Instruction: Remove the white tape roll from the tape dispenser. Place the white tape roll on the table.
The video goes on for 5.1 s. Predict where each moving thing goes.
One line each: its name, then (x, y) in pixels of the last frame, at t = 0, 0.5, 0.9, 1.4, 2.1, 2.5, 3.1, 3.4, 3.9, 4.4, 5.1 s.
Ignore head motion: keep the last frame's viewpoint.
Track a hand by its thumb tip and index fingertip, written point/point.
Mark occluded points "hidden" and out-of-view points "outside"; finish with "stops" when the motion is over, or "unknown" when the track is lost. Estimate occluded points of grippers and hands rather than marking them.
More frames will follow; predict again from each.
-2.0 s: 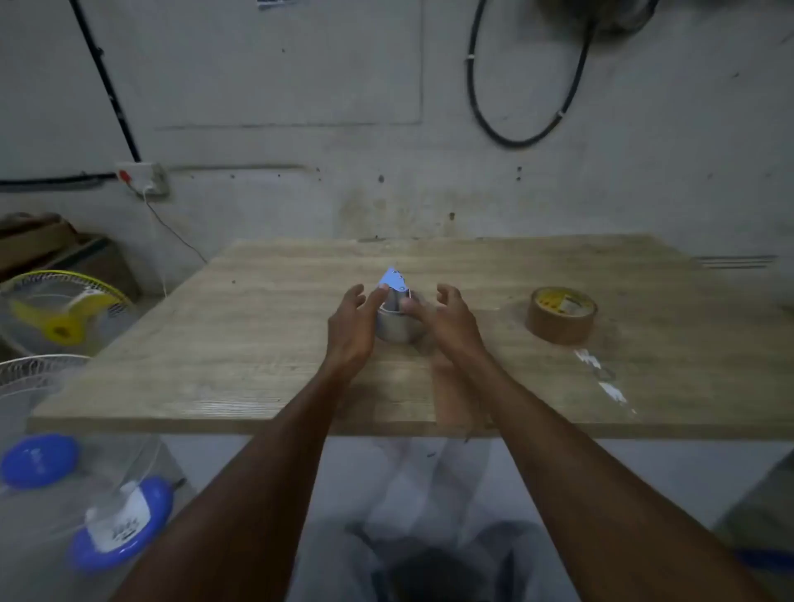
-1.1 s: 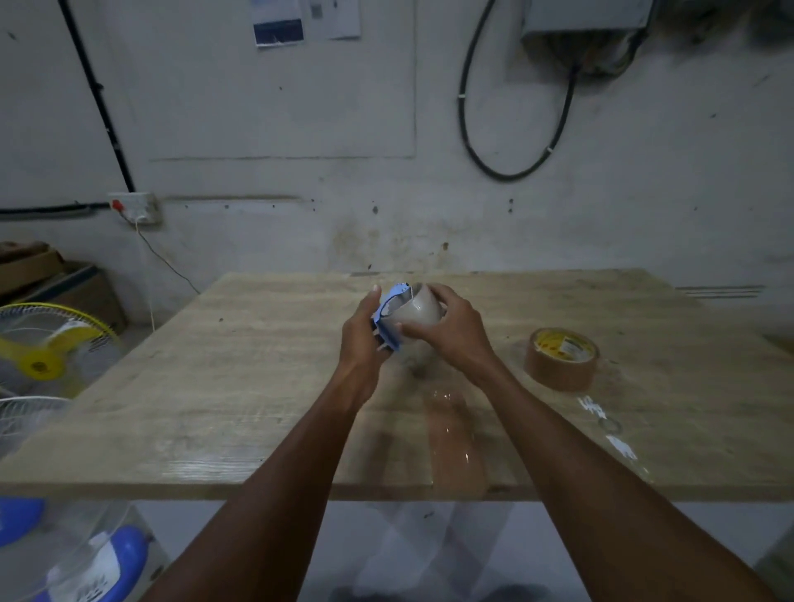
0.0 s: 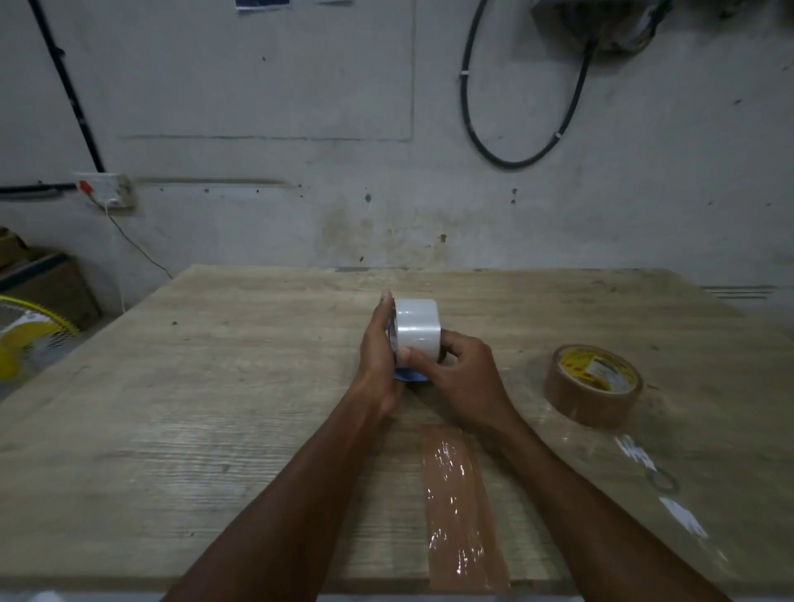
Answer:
blue tape dispenser: (407, 372) (412, 373) (426, 376) (426, 373) (419, 368) (402, 334) (397, 331) (397, 330) (396, 331) (404, 331) (438, 329)
white tape roll: (418, 330) (417, 328) (434, 329) (431, 324) (424, 317) (445, 309) (463, 294) (475, 287) (481, 288) (477, 287) (664, 225)
left hand: (394, 294)/(429, 317) (392, 297)/(427, 316) (408, 303)/(435, 317) (408, 302)/(439, 315) (395, 303)/(429, 316) (379, 307)/(415, 313) (370, 307)/(406, 311) (370, 305)/(408, 311) (370, 304)/(408, 311) (380, 304)/(417, 309) (431, 292)/(458, 311)
right hand: (402, 351)/(407, 338) (402, 352)/(406, 333) (428, 313)/(424, 321) (442, 293)/(431, 315) (418, 338)/(440, 279) (441, 319)/(461, 280) (483, 292)/(469, 287) (500, 290)/(470, 290) (485, 299)/(494, 280) (485, 299)/(493, 279) (667, 234)/(694, 230)

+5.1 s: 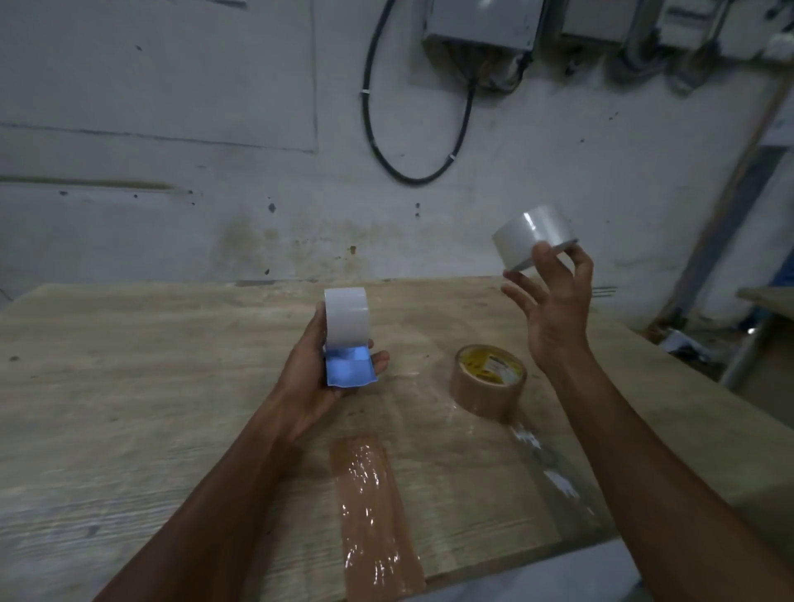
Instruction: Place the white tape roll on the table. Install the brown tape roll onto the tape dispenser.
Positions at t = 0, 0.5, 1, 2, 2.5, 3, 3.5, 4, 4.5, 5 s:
blue tape dispenser: (349, 340) (368, 350) (362, 348) (356, 345) (352, 345) (324, 337) (322, 336) (333, 344) (337, 351) (339, 384)
white tape roll: (535, 238) (556, 306) (551, 333) (548, 339) stops
brown tape roll: (488, 381) (488, 381) (488, 381) (488, 381) (481, 379) (403, 286) (391, 302) (377, 318) (376, 322) (344, 330)
left hand: (340, 304)/(368, 321) (357, 320)/(386, 336) (370, 327)/(400, 324) (349, 330)/(374, 324) (338, 319)/(368, 330) (305, 317)/(336, 321) (312, 313)/(338, 314) (314, 300)/(346, 311) (313, 316)/(348, 323) (318, 309)/(357, 322)
right hand: (537, 246)/(557, 243) (541, 317)/(583, 297) (529, 331)/(560, 324) (483, 337)/(501, 305) (455, 390)/(488, 344) (400, 311)/(425, 266) (387, 358)/(416, 274) (375, 355)/(393, 283) (376, 343)/(383, 293) (349, 358)/(359, 301)

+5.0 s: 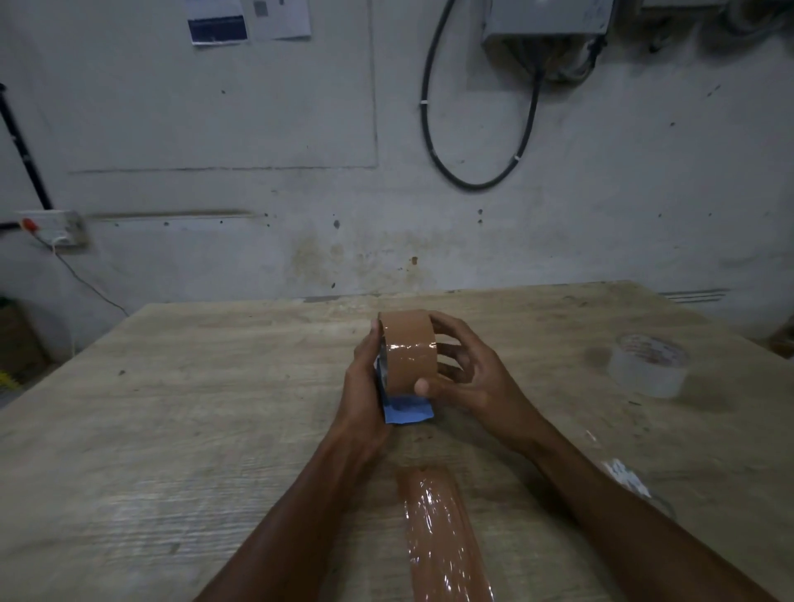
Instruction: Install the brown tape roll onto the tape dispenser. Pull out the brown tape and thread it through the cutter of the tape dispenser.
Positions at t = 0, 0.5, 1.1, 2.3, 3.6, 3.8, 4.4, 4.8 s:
blue tape dispenser: (403, 407) (399, 405) (400, 408) (373, 398) (371, 371) (372, 372) (367, 369) (378, 356)
brown tape roll: (408, 353) (412, 354) (414, 355) (394, 365) (397, 369) (398, 371) (394, 373) (402, 377)
left hand: (381, 328)/(421, 340) (391, 323)/(395, 330) (383, 325)/(400, 336) (365, 324)/(408, 344) (368, 318)/(389, 336) (367, 320)/(396, 335) (363, 322)/(403, 337) (376, 320)/(413, 337)
right hand: (414, 382)/(423, 319) (420, 358)/(407, 341) (421, 356)/(406, 344) (399, 383)/(389, 373) (416, 357)/(421, 389) (415, 355)/(418, 389) (404, 383)/(413, 394) (438, 340)/(438, 315)

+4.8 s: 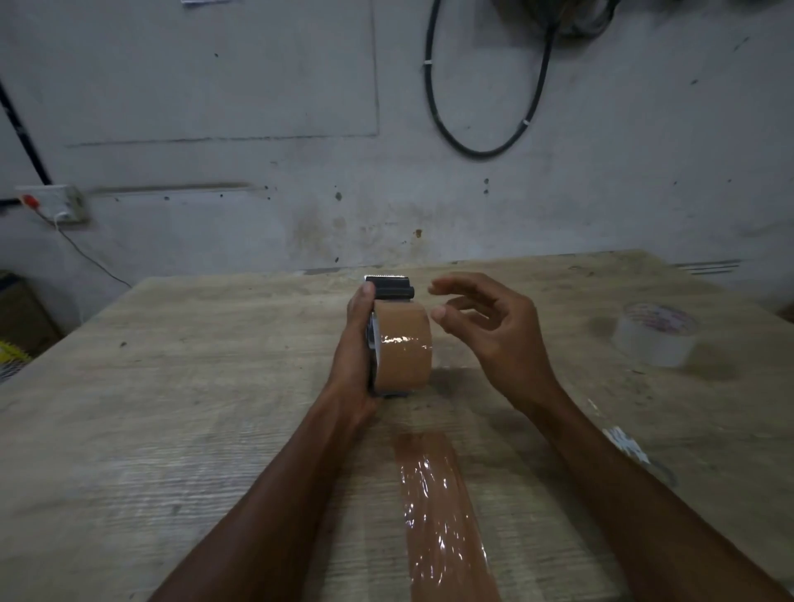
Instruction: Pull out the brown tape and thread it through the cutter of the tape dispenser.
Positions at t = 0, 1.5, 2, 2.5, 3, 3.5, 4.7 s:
blue tape dispenser: (376, 325) (387, 339) (388, 356) (393, 361) stops
brown tape roll: (401, 346) (417, 354) (420, 354) (423, 362) (424, 363) stops
left hand: (373, 289)/(412, 306) (392, 295)/(410, 303) (412, 304)/(426, 323) (425, 318)/(429, 325) (421, 322)/(425, 319) (421, 327)/(425, 318) (431, 332)/(421, 310)
right hand: (436, 307)/(436, 282) (440, 313)/(438, 313) (446, 300)/(446, 314) (463, 291)/(450, 296) (452, 317)/(448, 312) (452, 317)/(450, 320) (454, 325)/(453, 325)

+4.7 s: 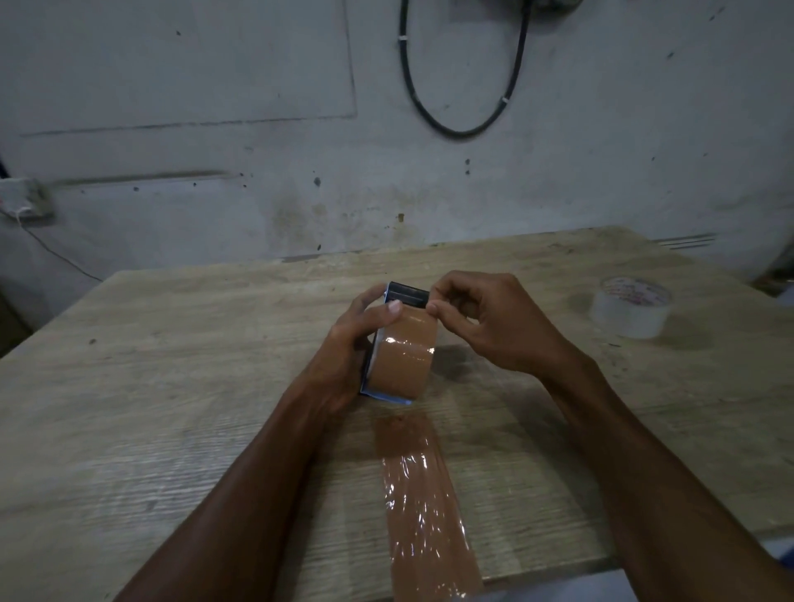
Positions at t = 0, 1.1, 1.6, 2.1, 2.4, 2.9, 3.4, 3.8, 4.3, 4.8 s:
blue tape dispenser: (372, 348) (375, 338) (376, 338) (382, 334) (384, 329) (382, 335) (382, 335) (380, 335) (382, 336) (373, 330)
brown tape roll: (402, 353) (407, 349) (408, 349) (416, 344) (419, 340) (416, 343) (416, 345) (414, 344) stops
left hand: (407, 314)/(399, 293) (407, 316)/(396, 288) (409, 314)/(394, 288) (417, 319)/(399, 284) (420, 329)/(395, 275) (416, 314)/(408, 289) (415, 317)/(411, 290) (412, 319)/(410, 291) (417, 318)/(409, 294) (398, 288)/(378, 272)
right hand: (431, 306)/(430, 306) (426, 297)/(423, 287) (427, 300)/(423, 295) (427, 284)/(425, 286) (424, 279)/(426, 283) (418, 281)/(409, 266) (422, 288)/(401, 292) (403, 295)/(395, 295) (398, 294)/(388, 291) (392, 272)/(385, 272)

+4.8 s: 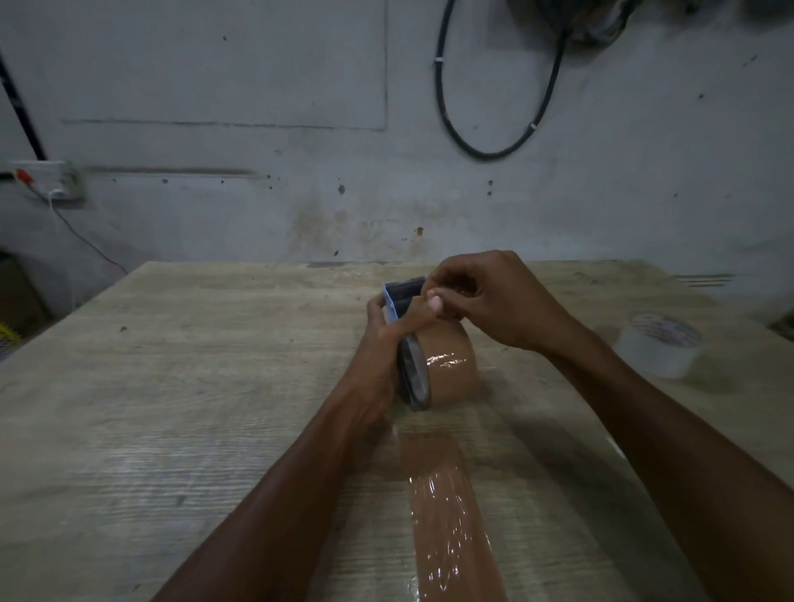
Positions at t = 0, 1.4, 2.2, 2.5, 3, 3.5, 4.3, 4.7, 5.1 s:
brown tape roll: (442, 361) (429, 367) (429, 367) (429, 369) (434, 371) (435, 377) (429, 380) stops
left hand: (437, 307)/(412, 288) (435, 320)/(428, 300) (434, 323)/(421, 302) (432, 310)/(424, 299) (435, 318)/(423, 296) (437, 325)/(428, 305) stops
right hand: (431, 291)/(423, 290) (429, 293)/(434, 304) (445, 293)/(441, 301) (442, 284)/(437, 287) (435, 283)/(434, 280) (430, 275)/(429, 272) (404, 264)/(404, 263) (397, 261)/(399, 260) (406, 257)/(403, 252)

